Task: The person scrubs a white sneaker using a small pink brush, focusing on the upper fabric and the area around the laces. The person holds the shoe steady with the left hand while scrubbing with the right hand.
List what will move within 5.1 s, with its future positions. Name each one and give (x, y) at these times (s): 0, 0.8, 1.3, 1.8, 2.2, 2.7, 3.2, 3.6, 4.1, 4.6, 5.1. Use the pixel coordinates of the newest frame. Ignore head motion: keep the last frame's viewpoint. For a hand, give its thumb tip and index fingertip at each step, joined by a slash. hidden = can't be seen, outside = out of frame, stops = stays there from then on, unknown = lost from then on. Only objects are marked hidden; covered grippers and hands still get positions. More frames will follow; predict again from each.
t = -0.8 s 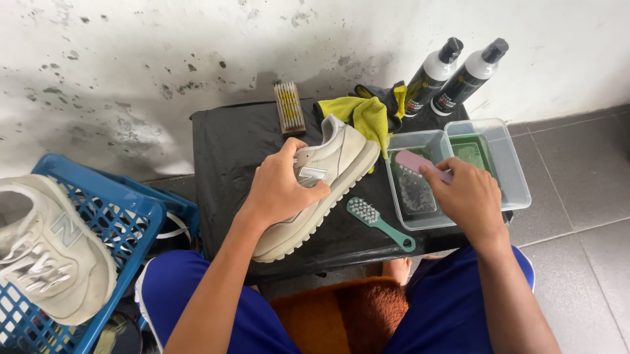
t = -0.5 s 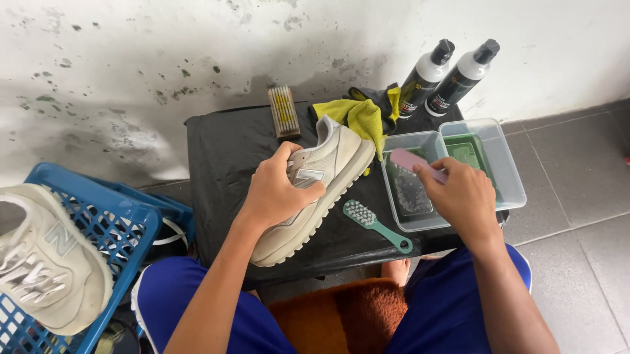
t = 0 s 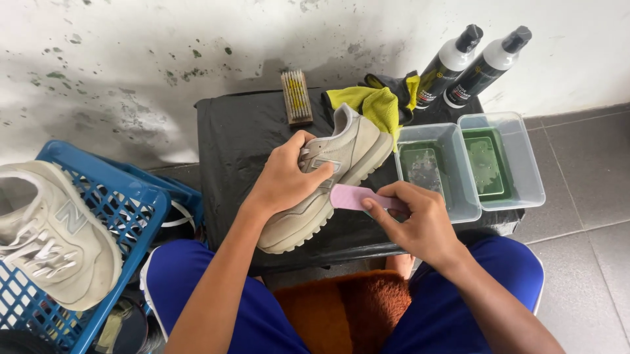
small pink brush: (364, 200) (354, 206) (349, 215) (360, 201) (343, 217) (358, 202) (365, 192) (351, 208) (356, 204) (362, 197) (355, 207)
right hand: (368, 203)/(380, 197) (358, 211)/(367, 203) (356, 218)/(362, 212) (363, 202)/(373, 201) (346, 219)/(356, 215) (360, 202)/(366, 201) (364, 191)/(377, 195) (355, 209)/(361, 206) (359, 204)/(366, 208) (364, 197)/(373, 200) (358, 207)/(368, 212)

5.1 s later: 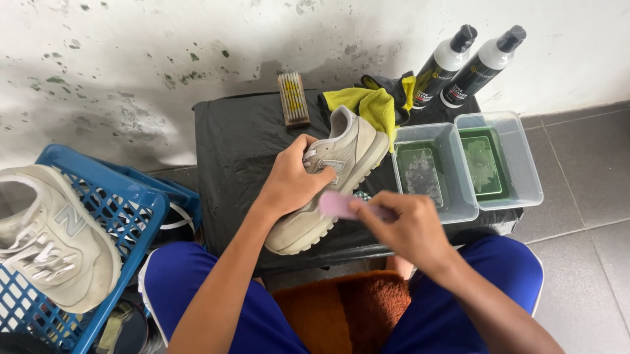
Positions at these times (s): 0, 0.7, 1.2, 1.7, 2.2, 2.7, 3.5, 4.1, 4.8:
small pink brush: (353, 208) (361, 200) (365, 195) (359, 204) (350, 216) (349, 215) (374, 192) (374, 178) (365, 188)
right hand: (357, 208)/(367, 213) (362, 199)/(373, 206) (365, 195)/(379, 201) (362, 205)/(376, 214) (351, 216)/(362, 215) (353, 217)/(361, 215) (378, 192)/(386, 202) (374, 177)/(390, 188) (366, 187)/(381, 192)

